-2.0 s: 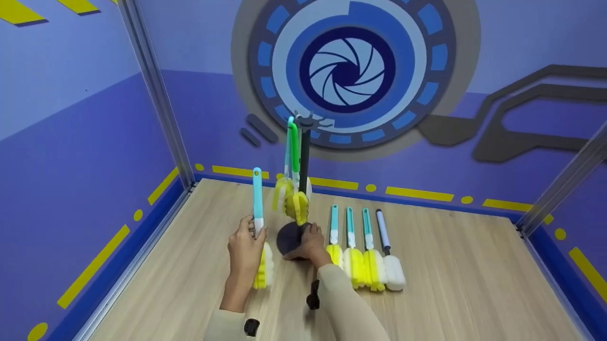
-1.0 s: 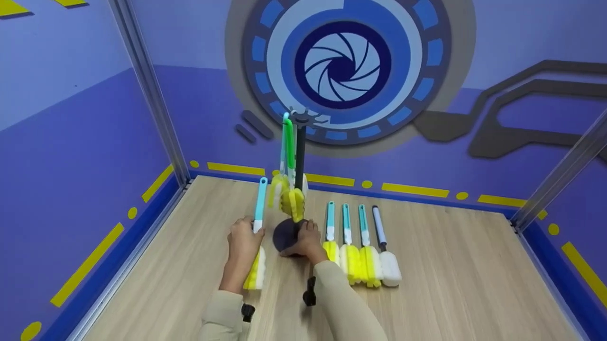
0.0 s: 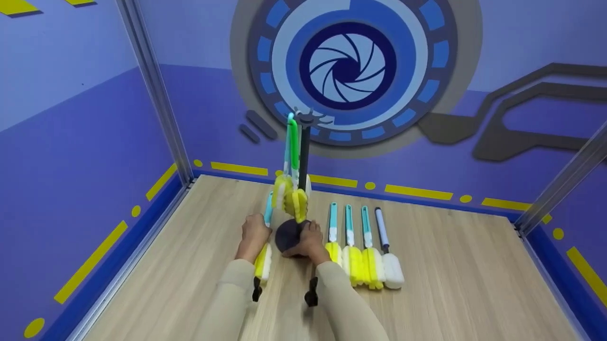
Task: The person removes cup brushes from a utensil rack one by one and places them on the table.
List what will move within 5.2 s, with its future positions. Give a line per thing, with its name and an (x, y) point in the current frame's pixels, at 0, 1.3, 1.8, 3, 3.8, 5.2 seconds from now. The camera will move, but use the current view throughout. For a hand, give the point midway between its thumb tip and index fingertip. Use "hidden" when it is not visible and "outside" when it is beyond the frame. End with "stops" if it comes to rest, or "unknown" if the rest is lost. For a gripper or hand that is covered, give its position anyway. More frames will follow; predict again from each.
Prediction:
left hand: (270, 232) (272, 230) (275, 236) (279, 230) (280, 224) (276, 206)

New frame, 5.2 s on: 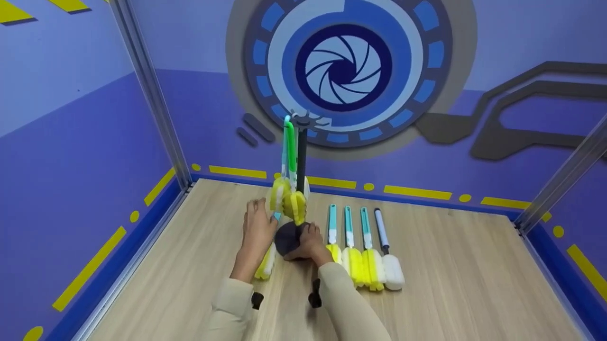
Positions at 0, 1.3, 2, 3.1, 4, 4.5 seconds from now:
green-handled yellow sponge brush: (293, 172) (292, 173) (289, 176) (287, 176) (275, 179) (271, 188)
left hand: (274, 209) (298, 178) (295, 183) (293, 184) (281, 185) (276, 194)

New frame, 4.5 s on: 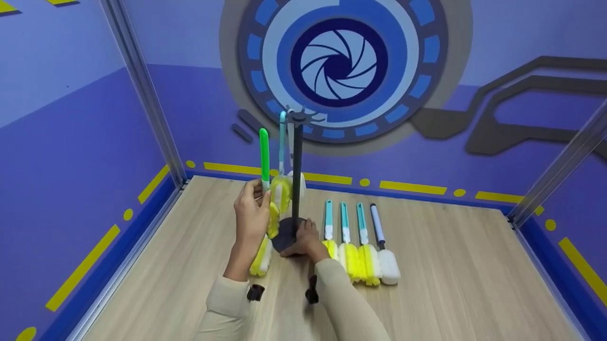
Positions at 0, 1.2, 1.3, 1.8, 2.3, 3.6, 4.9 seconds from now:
green-handled yellow sponge brush: (267, 185) (254, 204) (253, 205) (248, 210) (240, 209) (240, 215) (252, 231)
left hand: (272, 190) (260, 208) (258, 209) (252, 214) (245, 213) (245, 216) (256, 232)

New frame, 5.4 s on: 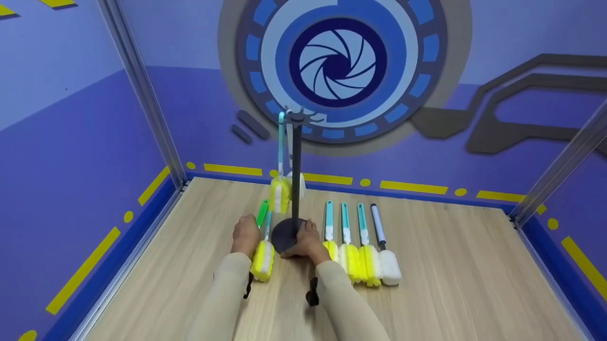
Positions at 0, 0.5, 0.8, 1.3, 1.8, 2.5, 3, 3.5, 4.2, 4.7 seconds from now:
left hand: (260, 230) (262, 235) (262, 235) (265, 209) (279, 177) (289, 174) (288, 179) (287, 180) (283, 177) (283, 175)

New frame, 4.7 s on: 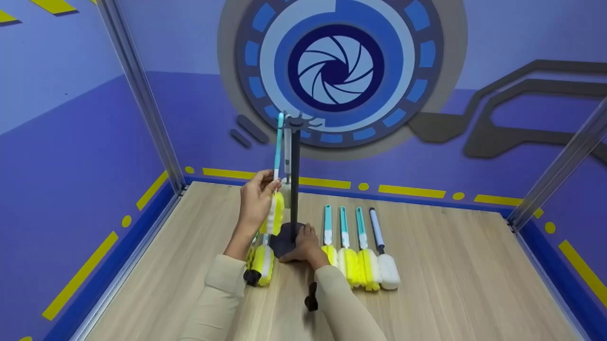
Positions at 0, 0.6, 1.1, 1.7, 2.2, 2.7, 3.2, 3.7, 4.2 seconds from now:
teal-handled yellow and white sponge brush: (276, 174) (263, 170) (258, 174) (249, 178) (248, 186) (242, 194) (237, 201) (224, 203) (218, 209)
left hand: (281, 180) (269, 176) (264, 179) (255, 183) (253, 191) (248, 198) (242, 204) (229, 205) (223, 211)

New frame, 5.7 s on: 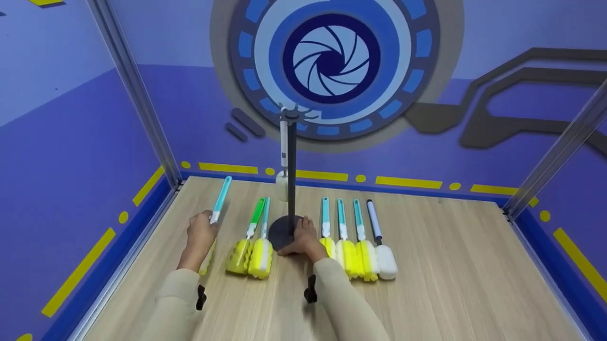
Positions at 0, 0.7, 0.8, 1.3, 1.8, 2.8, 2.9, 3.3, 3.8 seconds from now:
teal-handled yellow and white sponge brush: (212, 224) (222, 238) (222, 238) (225, 232) (236, 230) (239, 231) (239, 230) (239, 230) hidden
left hand: (219, 222) (227, 236) (228, 236) (231, 234) (241, 233) (244, 233) (245, 232) (253, 208) (270, 174)

